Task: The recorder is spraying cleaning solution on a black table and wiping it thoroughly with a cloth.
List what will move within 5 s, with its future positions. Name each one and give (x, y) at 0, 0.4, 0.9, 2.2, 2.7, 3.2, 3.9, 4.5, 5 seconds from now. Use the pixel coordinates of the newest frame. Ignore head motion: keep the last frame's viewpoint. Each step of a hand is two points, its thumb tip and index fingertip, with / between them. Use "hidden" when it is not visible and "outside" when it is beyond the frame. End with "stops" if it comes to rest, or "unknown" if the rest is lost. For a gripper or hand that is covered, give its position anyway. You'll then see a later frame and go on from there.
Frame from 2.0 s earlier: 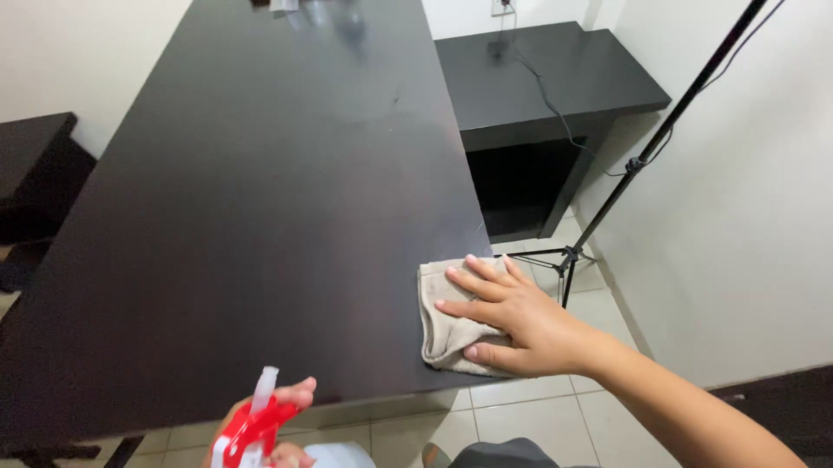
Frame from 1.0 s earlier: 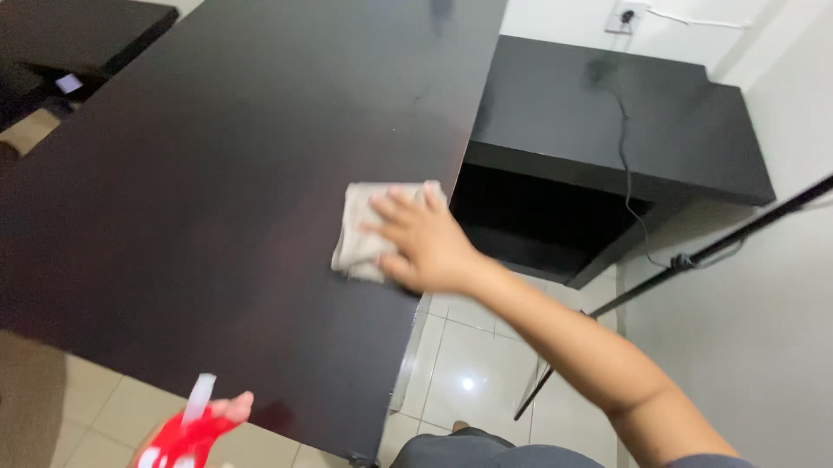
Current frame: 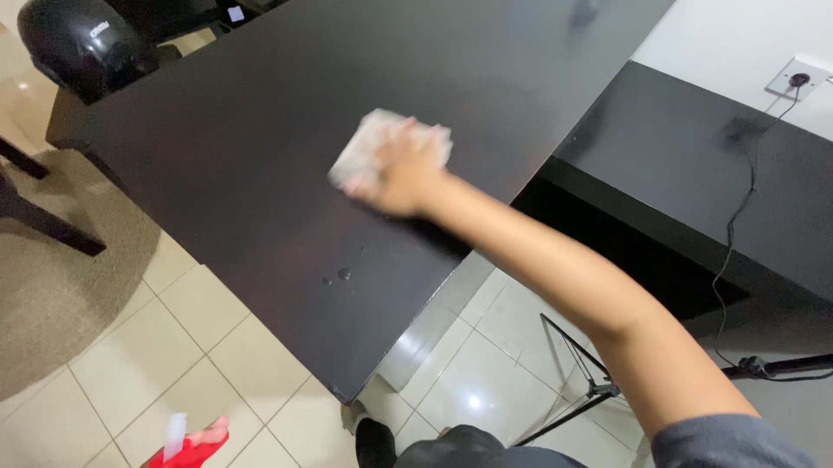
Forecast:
beige cleaning cloth: (380, 153) (449, 181) (325, 321) (321, 231) (342, 327) (414, 286) (504, 216) (562, 128) (597, 84)
white spray bottle with red trigger: (182, 450) (240, 444) (248, 440) hidden hidden hidden outside (453, 396) (437, 385)
left hand: outside/(211, 451) (265, 441)/(245, 394) (277, 451)/(274, 394) unknown
right hand: (351, 188)/(373, 146) (450, 218)/(441, 179) (342, 371)/(307, 328) (294, 265)/(287, 244) (359, 353)/(331, 320) (389, 323)/(444, 284) (483, 228)/(540, 210) (544, 129)/(591, 116) (574, 92)/(595, 69)

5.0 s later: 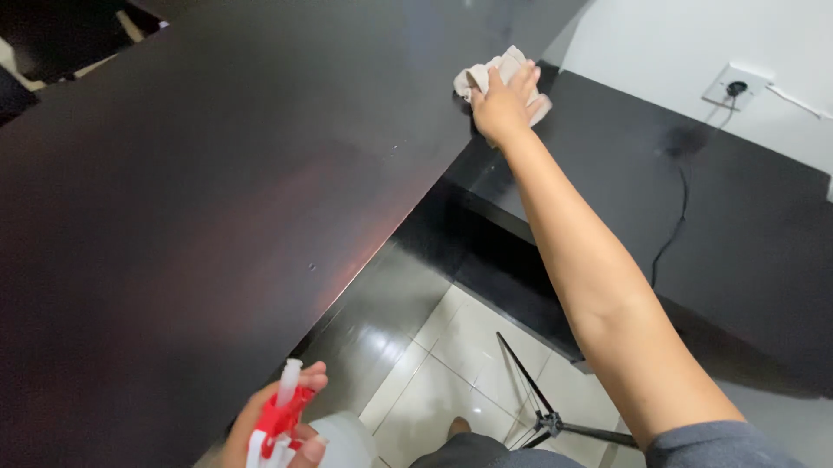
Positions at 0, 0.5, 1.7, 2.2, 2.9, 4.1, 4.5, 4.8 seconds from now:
beige cleaning cloth: (497, 83) (285, 188) (317, 67) (99, 222) (37, 226) (244, 165) (457, 35) (351, 76)
white spray bottle with red trigger: (289, 429) (243, 367) (160, 354) (166, 363) (149, 380) (218, 347) (263, 332) (278, 320)
left hand: (319, 431)/(303, 380) (275, 359)/(263, 304) (182, 361)/(197, 340) (166, 367)/(172, 320) (111, 381)/(137, 345) (222, 350)/(241, 304) (284, 340)/(276, 294) (301, 323)/(286, 277)
right hand: (472, 93)/(495, 67) (282, 230)/(259, 185) (304, 91)/(299, 70) (132, 260)/(85, 241) (56, 266)/(5, 257) (267, 198)/(235, 165) (435, 57)/(434, 39) (340, 108)/(329, 91)

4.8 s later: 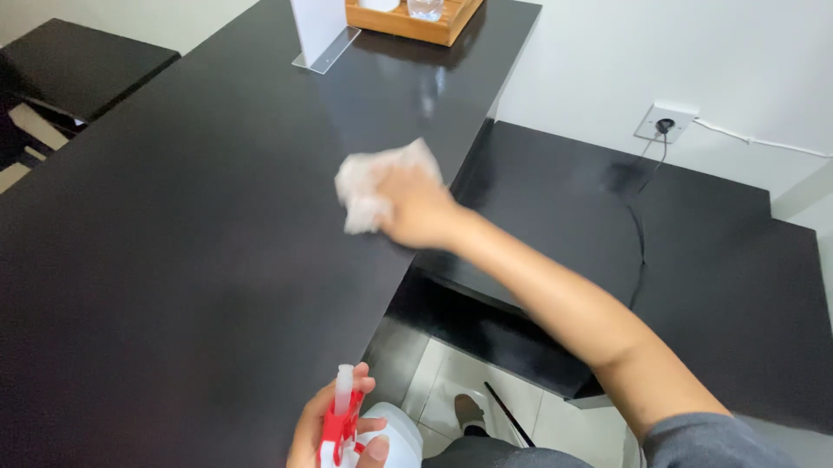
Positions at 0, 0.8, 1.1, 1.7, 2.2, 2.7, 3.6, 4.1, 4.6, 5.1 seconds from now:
beige cleaning cloth: (377, 182) (428, 135) (407, 252) (408, 141) (478, 110) (478, 118) (511, 18) (518, 21) (461, 95) (392, 60)
white spray bottle with red trigger: (357, 429) (368, 423) (370, 425) (365, 427) (369, 402) (389, 368) hidden hidden (372, 351) (403, 345)
left hand: (382, 426)/(349, 381) (390, 423)/(370, 383) (394, 424)/(366, 386) (385, 418)/(367, 382) (389, 399)/(373, 364) (411, 365)/(396, 335) unknown
right hand: (373, 211)/(358, 198) (416, 158)/(416, 151) (443, 276)/(399, 258) (404, 165)/(403, 148) (480, 133)/(471, 116) (483, 139)/(472, 118) (497, 28)/(506, 15) (498, 36)/(510, 17) (451, 114)/(445, 89) (380, 77)/(371, 59)

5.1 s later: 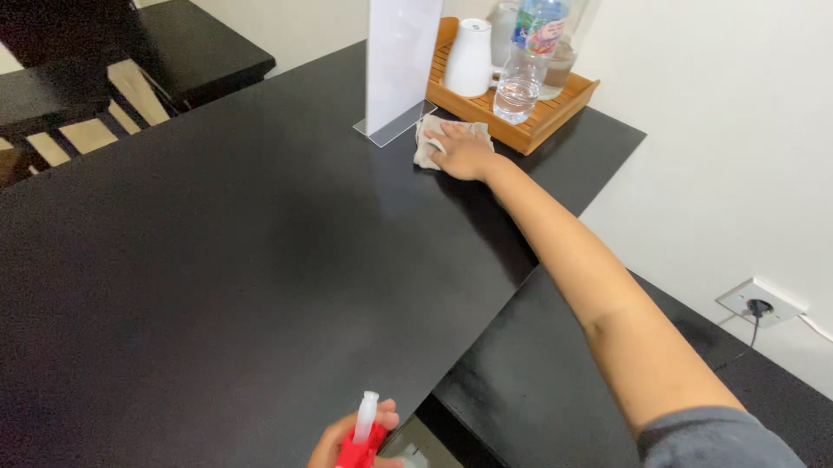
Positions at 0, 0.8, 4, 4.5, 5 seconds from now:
beige cleaning cloth: (445, 140) (447, 221) (548, 164) (450, 275) (402, 249)
white spray bottle with red trigger: (362, 445) (361, 444) hidden hidden outside
left hand: (385, 447)/(382, 412) (393, 436)/(372, 380) unknown
right hand: (428, 154)/(425, 134) (461, 249)/(437, 219) (555, 179)/(559, 156) (477, 285)/(457, 259) (404, 275)/(392, 251)

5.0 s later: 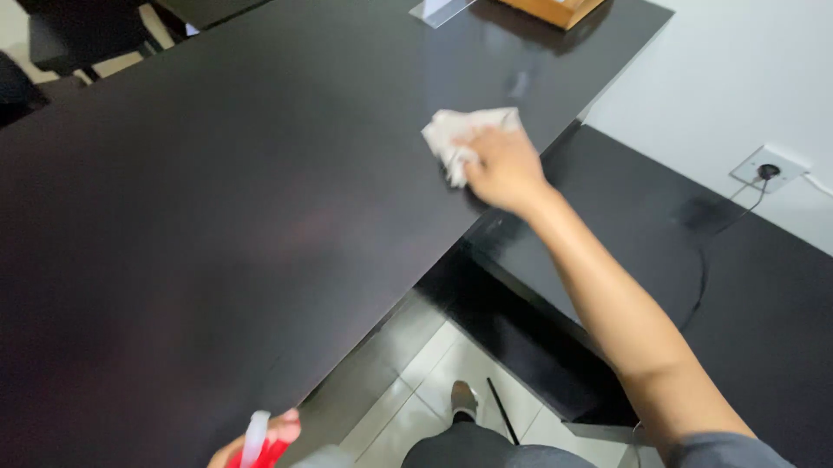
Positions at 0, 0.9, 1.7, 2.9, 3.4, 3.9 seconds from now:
beige cleaning cloth: (465, 140) (286, 229) (236, 278) (134, 390) (279, 144) (84, 435)
white spray bottle with red trigger: (258, 450) outside outside outside outside outside
left hand: (261, 448)/(282, 428) outside/(227, 447) outside outside unknown
right hand: (468, 163)/(455, 144) (288, 261)/(274, 232) (251, 304)/(237, 268) (163, 411)/(133, 392) (255, 162)/(258, 138) (128, 444)/(77, 450)

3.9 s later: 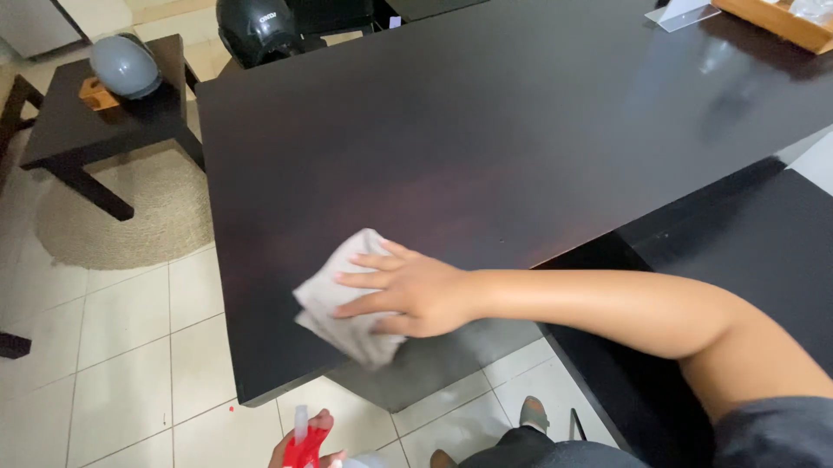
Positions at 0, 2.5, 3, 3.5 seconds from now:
beige cleaning cloth: (349, 299) (617, 123) (591, 199) (672, 143)
white spray bottle with red trigger: (305, 445) hidden hidden (388, 361)
right hand: (378, 321)/(340, 309) (599, 142)/(598, 122) (597, 222)/(584, 197) (651, 151)/(657, 131)

